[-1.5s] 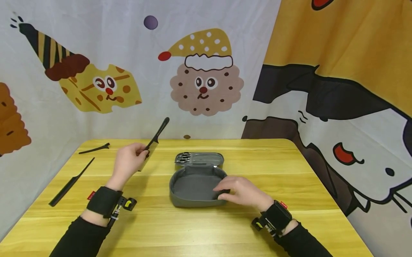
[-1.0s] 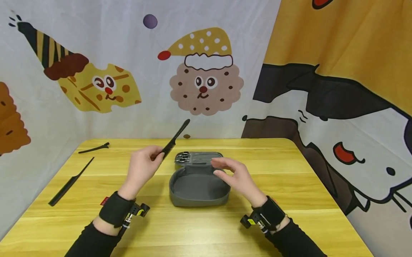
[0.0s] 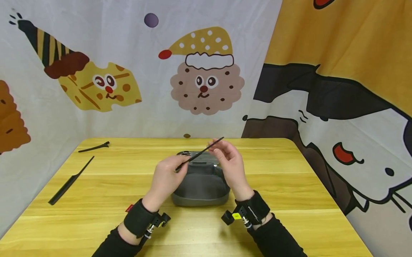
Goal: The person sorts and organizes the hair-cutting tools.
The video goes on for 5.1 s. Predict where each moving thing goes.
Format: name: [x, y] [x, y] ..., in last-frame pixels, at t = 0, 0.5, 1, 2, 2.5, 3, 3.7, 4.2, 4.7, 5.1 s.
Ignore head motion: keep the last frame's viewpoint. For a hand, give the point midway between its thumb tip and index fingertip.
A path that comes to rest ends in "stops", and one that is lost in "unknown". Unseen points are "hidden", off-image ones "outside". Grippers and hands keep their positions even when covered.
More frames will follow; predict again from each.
black comb with rounded handle: [197, 155] [200, 157] [201, 159] [209, 159] [207, 167] [207, 177] [207, 183] [205, 187] [203, 190] [201, 191]
left hand: [190, 162] [192, 163] [194, 165] [175, 171] [174, 178] [174, 181] stops
right hand: [214, 146] [215, 145] [215, 147] [212, 146] [201, 157] [193, 173] [189, 179] [186, 184] [184, 186] [183, 187]

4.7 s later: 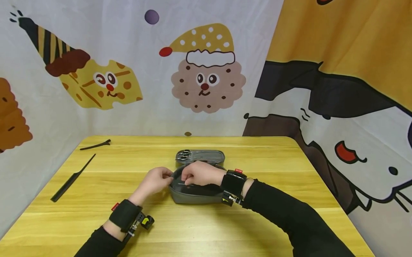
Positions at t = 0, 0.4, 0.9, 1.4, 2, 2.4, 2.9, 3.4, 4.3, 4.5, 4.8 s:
right hand: [185, 184] [184, 185] [184, 186] [188, 188] [188, 189] [189, 189] [189, 179] [204, 164] [224, 166] [224, 169] [225, 174]

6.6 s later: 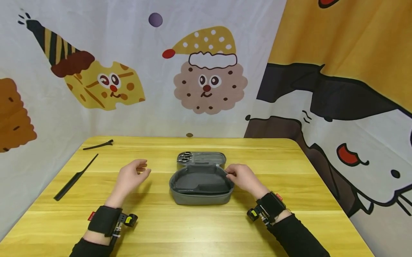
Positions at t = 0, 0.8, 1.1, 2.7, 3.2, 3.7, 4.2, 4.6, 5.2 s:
black rat-tail comb: [77, 176] [77, 176] [77, 176] hidden hidden hidden [92, 162] [108, 158] [144, 159]
left hand: [149, 166] [113, 163] [102, 160] unknown
right hand: [227, 176] [227, 176] [227, 176] [227, 176] [227, 176] [227, 176] [227, 176] [227, 176] [223, 164]

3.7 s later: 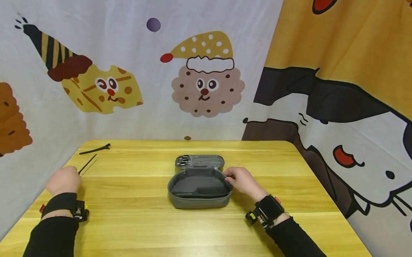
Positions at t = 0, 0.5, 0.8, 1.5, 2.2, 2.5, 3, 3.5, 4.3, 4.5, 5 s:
black rat-tail comb: hidden [90, 166] [106, 162] [143, 162] [174, 164] [182, 167] [189, 166] [192, 167] [206, 160] [206, 160] [205, 165]
right hand: [225, 179] [226, 179] [225, 178] [222, 167] [207, 157] [203, 155] [205, 152] [206, 152] [210, 148] [208, 149] [198, 157]

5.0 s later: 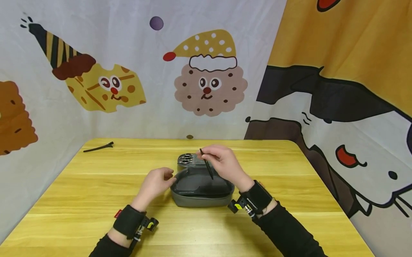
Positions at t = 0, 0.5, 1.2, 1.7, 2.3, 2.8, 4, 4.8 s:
black rat-tail comb: [207, 165] [210, 174] [209, 181] [208, 185] [206, 187] [205, 189] [203, 186] [203, 186]
right hand: [200, 156] [194, 167] [190, 176] [189, 181] [188, 184] [188, 185] [196, 178] [216, 168]

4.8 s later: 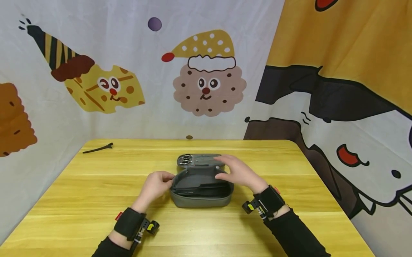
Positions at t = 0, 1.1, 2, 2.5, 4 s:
left hand: [174, 181] [175, 181] [167, 175] [136, 153] [108, 150]
right hand: [216, 168] [227, 175] stops

